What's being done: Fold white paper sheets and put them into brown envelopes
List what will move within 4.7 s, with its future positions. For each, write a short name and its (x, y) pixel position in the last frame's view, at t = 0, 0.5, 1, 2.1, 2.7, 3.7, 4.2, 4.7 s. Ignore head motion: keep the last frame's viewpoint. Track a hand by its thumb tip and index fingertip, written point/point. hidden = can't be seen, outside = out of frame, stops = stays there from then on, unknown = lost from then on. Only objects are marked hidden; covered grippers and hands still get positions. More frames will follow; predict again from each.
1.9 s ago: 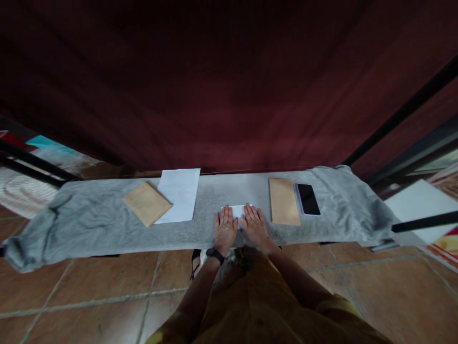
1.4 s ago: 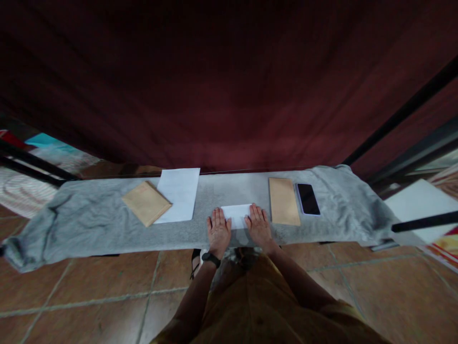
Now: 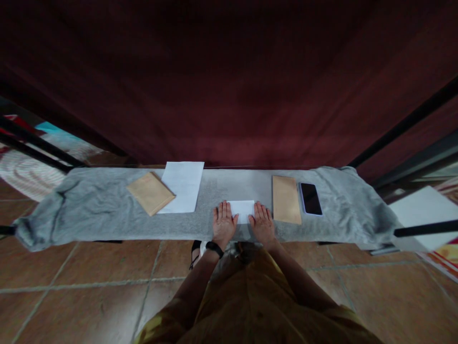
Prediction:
folded white paper sheet: (241, 211) (241, 212) (242, 211) (243, 218) (243, 218) (236, 219) stops
brown envelope: (151, 193) (151, 193) (151, 193) (151, 193) (151, 193) (142, 194) (137, 195) (193, 223)
left hand: (235, 216)/(229, 204) (236, 215)/(229, 203) (235, 216)/(229, 204) (223, 228)/(235, 222) (235, 220)/(237, 213) unknown
right hand: (251, 217)/(255, 205) (252, 213)/(255, 207) (254, 211)/(253, 210) (261, 226)/(249, 217) (258, 220)/(251, 215) (243, 225)/(244, 212) (243, 225)/(244, 212) (242, 225)/(239, 215)

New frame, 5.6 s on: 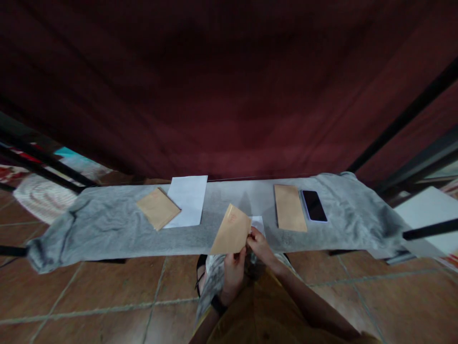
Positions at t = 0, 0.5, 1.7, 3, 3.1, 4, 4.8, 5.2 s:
folded white paper sheet: (255, 225) (255, 225) (255, 225) (255, 225) (258, 228) (257, 208) (251, 227) (253, 228)
brown envelope: (232, 231) (227, 231) (235, 236) (234, 237) (227, 235) (211, 240) stops
left hand: (244, 248)/(244, 249) (242, 246)/(242, 249) (242, 247)/(241, 222) (235, 249)/(236, 225) (227, 248)/(226, 224) (212, 256)/(206, 230) (214, 256)/(210, 230) (215, 257)/(211, 229)
right hand: (247, 238)/(243, 233) (247, 232)/(244, 232) (263, 228)/(264, 226) (257, 227)/(255, 226) (263, 220)/(260, 225) (270, 216)/(273, 220) (266, 225)/(265, 229) (267, 226)/(264, 228)

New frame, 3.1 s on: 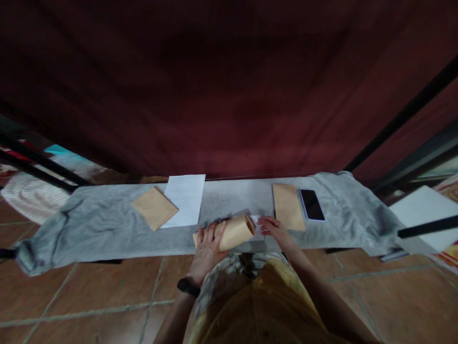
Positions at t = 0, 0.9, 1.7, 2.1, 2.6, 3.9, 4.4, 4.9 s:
folded white paper sheet: (256, 227) (256, 208) (249, 227) (251, 228) (250, 229) (264, 223) (264, 226) hidden
brown envelope: (225, 235) (208, 240) (210, 241) (210, 241) (220, 239) (233, 225) (233, 222) (239, 211)
left hand: (225, 248)/(224, 223) (210, 256)/(204, 230) (212, 256)/(208, 230) (212, 257)/(208, 229) (220, 255)/(218, 228) (219, 238)/(208, 227) (244, 239)/(239, 235) (233, 228)/(230, 214)
right hand: (261, 220)/(258, 224) (268, 215)/(271, 219) (264, 225)/(263, 229) (265, 225)/(262, 227) (252, 228)/(254, 234) (254, 223)/(252, 225) (255, 228)/(252, 225) (254, 233)/(253, 225)

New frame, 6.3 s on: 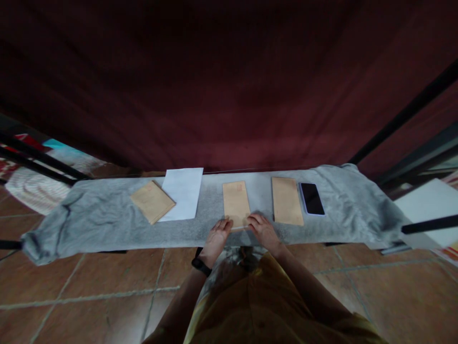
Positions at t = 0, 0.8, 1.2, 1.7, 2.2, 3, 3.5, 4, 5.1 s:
left hand: (224, 232)/(234, 224) (241, 206)/(240, 194) (244, 200)/(245, 189) (246, 228)/(249, 215) (242, 229)/(248, 223) (242, 229)/(246, 224) (241, 230)/(247, 224) (240, 230)/(246, 225) (233, 226)/(235, 216)
right hand: (251, 226)/(246, 221) (250, 226)/(245, 221) (250, 226)/(244, 220) (252, 226)/(245, 223) (243, 218)/(236, 213) (236, 199)/(235, 190) (238, 218)/(231, 212) (226, 207)/(222, 200) (243, 239)/(238, 226)

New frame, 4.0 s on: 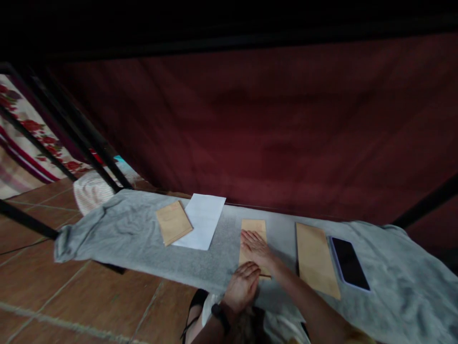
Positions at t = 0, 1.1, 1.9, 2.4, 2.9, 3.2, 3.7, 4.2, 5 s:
brown envelope: (254, 247) (255, 246) (254, 243) (267, 249) (262, 250) stops
left hand: (257, 278)/(264, 274) (249, 271)/(252, 259) (256, 266)/(251, 255) (268, 275)/(257, 258) (251, 270)/(249, 251) (248, 272)/(252, 257) (271, 243)/(269, 230) (272, 248)/(272, 235) (268, 297)/(272, 272)
right hand: (243, 245)/(240, 235) (259, 293)/(255, 273) (263, 277)/(257, 260) (280, 273)/(268, 272) (269, 282)/(263, 283) (267, 292)/(263, 273) (267, 292)/(265, 272) (267, 293)/(264, 272) (276, 293)/(266, 276)

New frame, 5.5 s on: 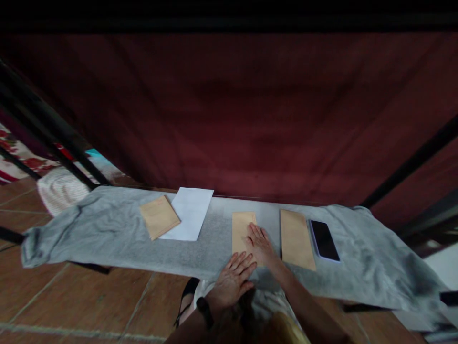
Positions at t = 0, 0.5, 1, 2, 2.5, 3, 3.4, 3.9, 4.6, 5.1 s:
left hand: (250, 285)/(258, 267) (251, 285)/(257, 267) (248, 283)/(257, 265) (247, 259)/(252, 253) (241, 256)/(237, 265) (253, 263)/(256, 258) (261, 236)/(259, 224) (259, 249)/(259, 236) (246, 279)/(246, 258) (238, 271)/(237, 254)
right hand: (248, 239)/(247, 228) (250, 238)/(250, 226) (255, 273)/(253, 255) (259, 269)/(255, 257) (254, 282)/(248, 264) (255, 287)/(249, 269) (260, 285)/(250, 267) (261, 286)/(250, 267) (257, 286)/(252, 267) (256, 288)/(254, 268)

